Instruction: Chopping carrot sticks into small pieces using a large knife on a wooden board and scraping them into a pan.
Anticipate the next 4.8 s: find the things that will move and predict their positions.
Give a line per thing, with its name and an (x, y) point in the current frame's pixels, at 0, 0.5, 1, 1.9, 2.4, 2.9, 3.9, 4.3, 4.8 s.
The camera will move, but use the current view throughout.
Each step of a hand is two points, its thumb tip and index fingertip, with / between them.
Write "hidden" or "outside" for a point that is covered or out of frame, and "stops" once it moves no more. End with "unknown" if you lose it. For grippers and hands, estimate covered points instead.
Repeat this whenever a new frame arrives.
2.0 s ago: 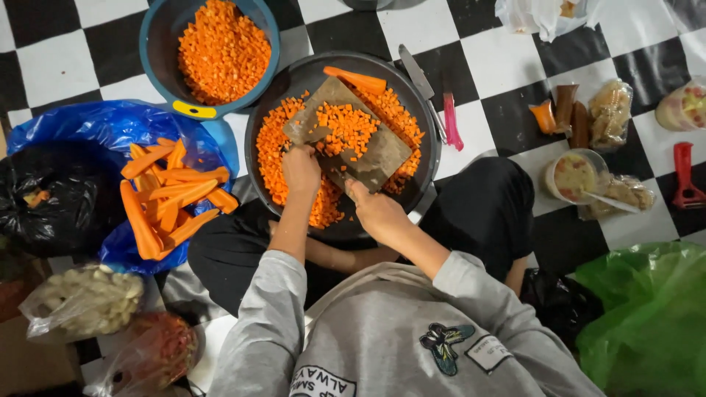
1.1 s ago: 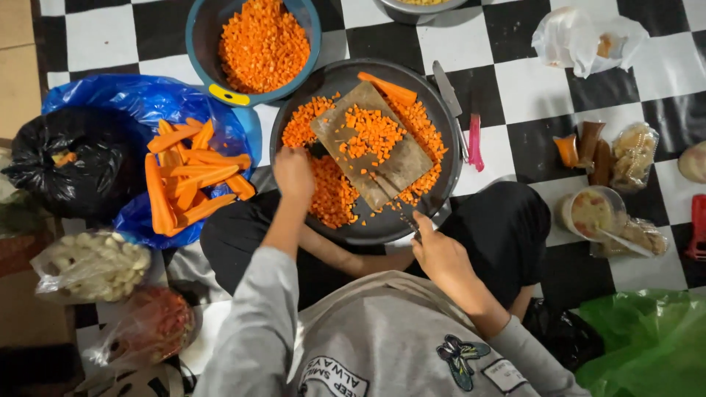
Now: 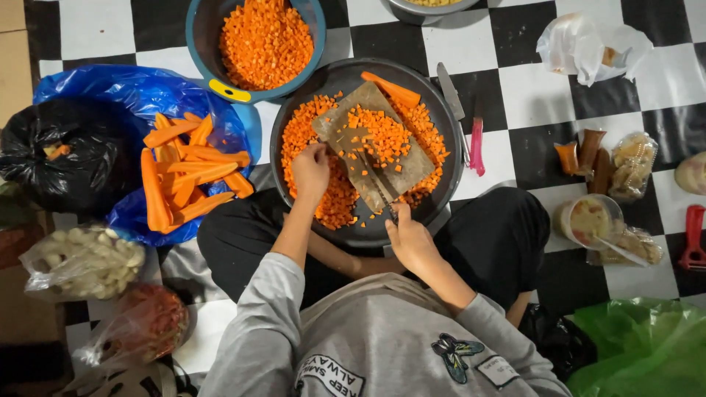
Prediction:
large kitchen knife: (382, 190) (381, 189) (367, 184) (385, 196) (431, 164) (446, 162) outside (400, 198) (416, 166)
wooden cutting board: (373, 146) (373, 146) (373, 146) (373, 146) (367, 147) (381, 150) (323, 51) (358, 183) (343, 173)
peeled carrot piece: (392, 88) (392, 88) (392, 88) (392, 88) (392, 88) (392, 88) (386, 97) (384, 100) (384, 94)
left hand: (320, 153)/(325, 148) (352, 144)/(348, 141) (340, 152)/(339, 147) (358, 180)/(368, 170) (348, 152)/(352, 149) (324, 122)/(321, 118) (253, 66)/(244, 55) (361, 90)/(364, 90) (365, 99)/(369, 88)
right hand: (389, 222)/(393, 211) (389, 221)/(395, 211) (379, 209)/(383, 201) (402, 231)/(411, 212) (411, 194)/(422, 184) (412, 183)/(434, 172) (357, 33)/(386, 12) (387, 196)/(411, 189) (391, 192)/(414, 178)

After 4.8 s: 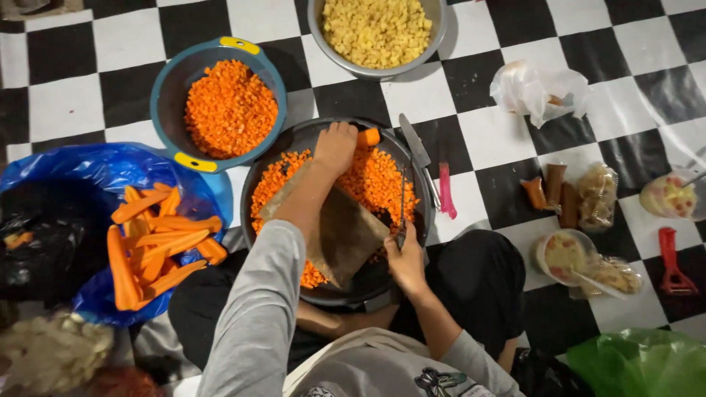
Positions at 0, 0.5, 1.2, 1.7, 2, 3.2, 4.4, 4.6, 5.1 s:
large kitchen knife: (403, 210) (369, 232) (337, 219) (346, 234) (366, 258) (362, 260) (336, 219) (356, 247) (341, 230)
peeled carrot piece: (364, 138) (322, 201) (327, 212) stops
left hand: (346, 145)/(349, 135) (322, 207)/(315, 198) (321, 212)/(310, 188) (322, 210)/(307, 189) (319, 211)/(305, 189) (324, 209)/(309, 188) (316, 203)/(308, 188) (317, 202)/(298, 182) (309, 205)/(298, 191)
right hand: (381, 239)/(403, 220) (370, 254)/(373, 229) (355, 248)/(346, 230) (370, 277)/(364, 254) (391, 305)/(383, 280) (389, 312)/(383, 287) (354, 257)/(347, 232) (373, 294)/(367, 273) (361, 272)/(354, 249)

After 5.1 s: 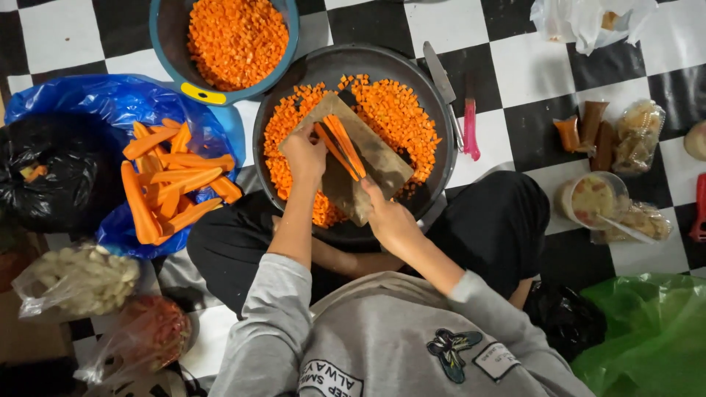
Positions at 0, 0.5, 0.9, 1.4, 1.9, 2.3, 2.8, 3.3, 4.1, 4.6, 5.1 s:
large kitchen knife: (353, 168) (334, 147) (366, 196) (390, 185) (373, 158) (373, 159) (373, 163) (369, 161) (376, 176) (361, 157) (359, 156)
peeled carrot piece: (342, 147) (343, 142) (337, 146) (326, 129) (334, 146) stops
left hand: (321, 141)/(310, 125) (319, 140)/(311, 128) (316, 137)/(315, 138) (341, 138)/(314, 112) (344, 155)/(338, 131) (336, 156)/(332, 134) (337, 155)/(336, 136) (336, 151)/(336, 136) stops
right hand: (373, 211)/(366, 188) (355, 185)/(348, 162) (393, 242)/(385, 220) (398, 226)/(394, 203) (390, 201)/(387, 179) (390, 201)/(386, 179) (392, 204)/(387, 181) (387, 206)/(383, 184) (394, 216)/(391, 197) (383, 201)/(376, 177) (381, 202)/(373, 176)

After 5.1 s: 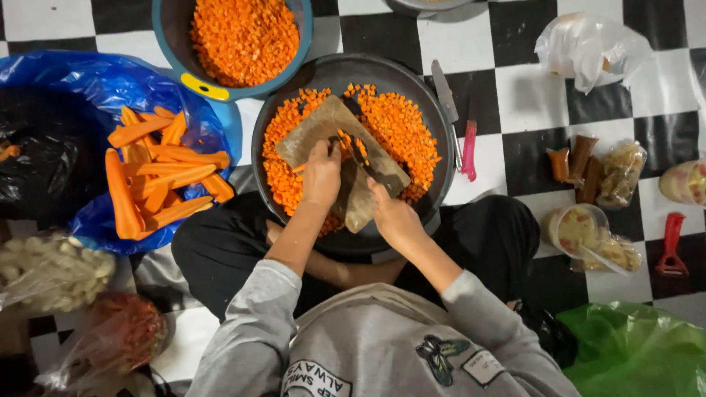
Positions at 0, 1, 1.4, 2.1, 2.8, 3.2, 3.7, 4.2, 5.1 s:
large kitchen knife: (360, 163) (362, 175) (361, 173) (365, 182) (352, 174) (360, 181) (358, 183) (357, 185) (341, 179)
left hand: (339, 156)/(336, 143) (336, 155)/(331, 144) (335, 157)/(329, 147) (334, 157)/(325, 147) (331, 158)/(325, 149) (323, 157)/(321, 149) (324, 162)/(320, 155) (326, 159)/(316, 151) (319, 158)/(310, 156)
right hand: (377, 209)/(371, 183) (385, 224)/(379, 203) (380, 214)/(374, 193) (386, 224)/(381, 206) (376, 215)/(368, 195) (382, 225)/(377, 206) (381, 223)/(376, 203) (380, 227)/(374, 208) (363, 209)/(355, 190)

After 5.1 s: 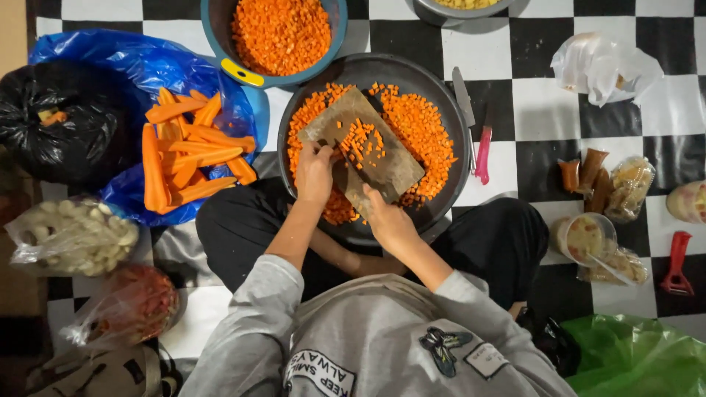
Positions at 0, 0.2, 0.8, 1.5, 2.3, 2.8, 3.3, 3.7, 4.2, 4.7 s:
large kitchen knife: (355, 179) (362, 191) (360, 186) (378, 184) (362, 185) (358, 186) (356, 187) (363, 193) (359, 190) (351, 187)
left hand: (335, 158)/(328, 155) (336, 160)/(328, 152) (332, 162)/(328, 154) (341, 163)/(344, 153) (339, 162)/(339, 161) (334, 163)/(337, 156) (332, 162)/(334, 173) (333, 164)/(335, 161) stops
right hand: (374, 210)/(368, 191) (382, 227)/(380, 213) (379, 219)/(374, 202) (392, 219)/(389, 201) (381, 217)/(374, 196) (377, 218)/(372, 202) (375, 219)/(371, 207) (381, 225)/(377, 214) (379, 222)/(375, 209) (370, 217)/(365, 204)

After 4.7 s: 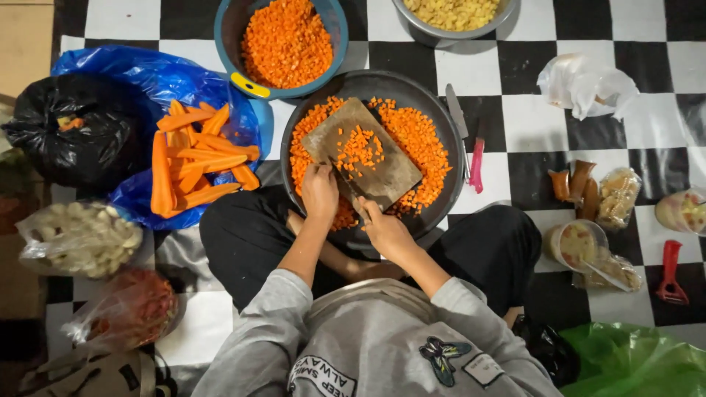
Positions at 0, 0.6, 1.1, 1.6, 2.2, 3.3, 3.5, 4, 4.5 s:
large kitchen knife: (350, 192) (345, 176) (391, 180) (407, 183) (390, 188) (352, 145) (354, 146) (376, 185) (377, 171)
peeled carrot piece: hidden hidden hidden (206, 124) (340, 152) (349, 161) (351, 160) (364, 172) (364, 171)
left hand: (331, 174)/(330, 170) (325, 180)/(329, 174) (238, 157)/(243, 161) (230, 133)/(216, 124) (357, 174)/(351, 181) (340, 152)/(340, 151) (343, 155)/(343, 149) (352, 164)/(344, 143) (351, 164)/(346, 143)
right hand: (368, 220)/(363, 208) (354, 208)/(352, 191) (392, 215)/(398, 197) (405, 218)/(409, 201) (393, 224)/(395, 206) (370, 186)/(366, 163) (368, 183)/(365, 162) (391, 228)/(388, 208) (386, 214)/(385, 195)

